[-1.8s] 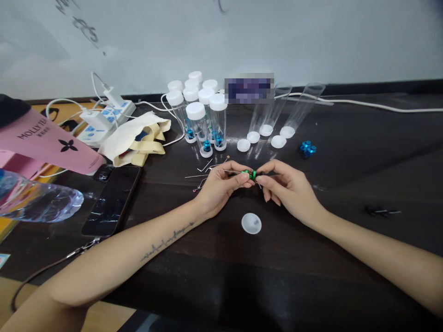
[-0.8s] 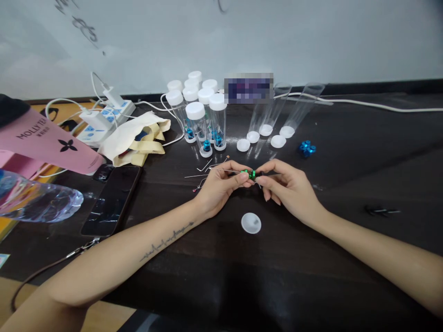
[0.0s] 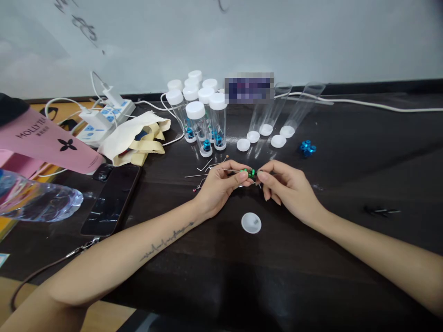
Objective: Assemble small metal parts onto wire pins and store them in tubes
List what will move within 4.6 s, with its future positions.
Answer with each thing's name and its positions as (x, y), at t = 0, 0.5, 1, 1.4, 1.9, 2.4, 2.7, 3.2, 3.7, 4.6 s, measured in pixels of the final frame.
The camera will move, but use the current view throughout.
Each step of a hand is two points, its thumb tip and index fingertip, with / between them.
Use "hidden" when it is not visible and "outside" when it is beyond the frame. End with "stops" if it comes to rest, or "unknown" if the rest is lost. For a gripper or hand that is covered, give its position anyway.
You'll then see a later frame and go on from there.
right hand: (257, 174)/(259, 181) (258, 173)/(258, 182) (258, 175)/(258, 180) (259, 173)/(260, 186) (268, 166)/(258, 178) (267, 165)/(259, 180) (261, 171)/(258, 178) (258, 173)/(257, 173) (272, 162)/(259, 173) (278, 159)/(259, 171)

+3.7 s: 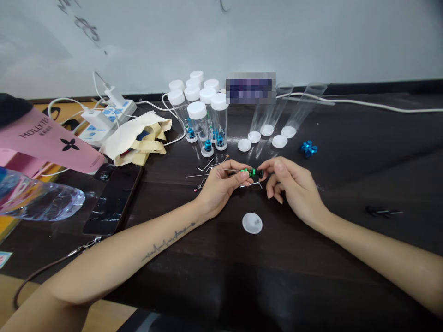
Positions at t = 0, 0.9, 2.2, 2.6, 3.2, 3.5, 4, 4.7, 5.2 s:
left hand: (252, 173)/(249, 171) (252, 173)/(249, 171) (253, 172)/(250, 171) (252, 172)/(249, 170) (253, 173)/(250, 170) (251, 170)/(248, 167) (250, 167)/(246, 166) (249, 162)/(247, 164) (251, 167)/(248, 168)

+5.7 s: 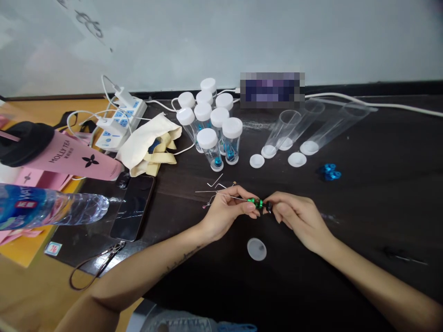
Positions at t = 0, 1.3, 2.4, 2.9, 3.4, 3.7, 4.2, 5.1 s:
left hand: (258, 206)/(254, 201) (258, 207)/(253, 201) (262, 215)/(258, 207) (264, 209)/(258, 202) (260, 208)/(256, 202) (260, 209)/(257, 203) (261, 210)/(258, 205) (258, 207)/(256, 202)
right hand: (273, 203)/(266, 212) (268, 209)/(263, 209) (265, 209)/(268, 212) (269, 206)/(267, 212) (270, 206)/(269, 212) (272, 200)/(270, 215) (270, 202)/(271, 217) (276, 200)/(268, 200)

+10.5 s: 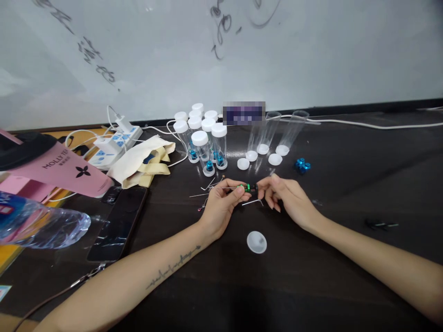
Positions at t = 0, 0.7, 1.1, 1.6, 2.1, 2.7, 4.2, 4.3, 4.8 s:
right hand: (270, 175)/(255, 189) (273, 175)/(254, 183) (274, 174)/(254, 185) (274, 174)/(254, 184) (262, 182)/(253, 188) (254, 193)/(252, 190) (255, 195)/(256, 189) (255, 195)/(257, 189) (254, 191)/(252, 189)

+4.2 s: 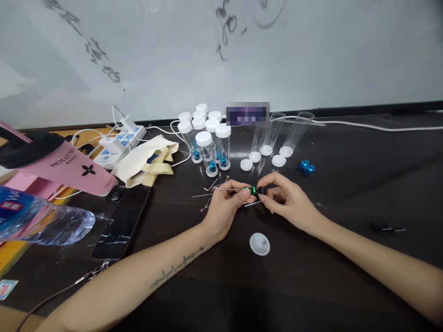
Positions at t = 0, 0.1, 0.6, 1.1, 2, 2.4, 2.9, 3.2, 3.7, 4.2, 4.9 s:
right hand: (258, 196)/(260, 190) (258, 196)/(260, 190) (257, 192)/(255, 190) (257, 193)/(256, 189) (272, 179)/(257, 186) stops

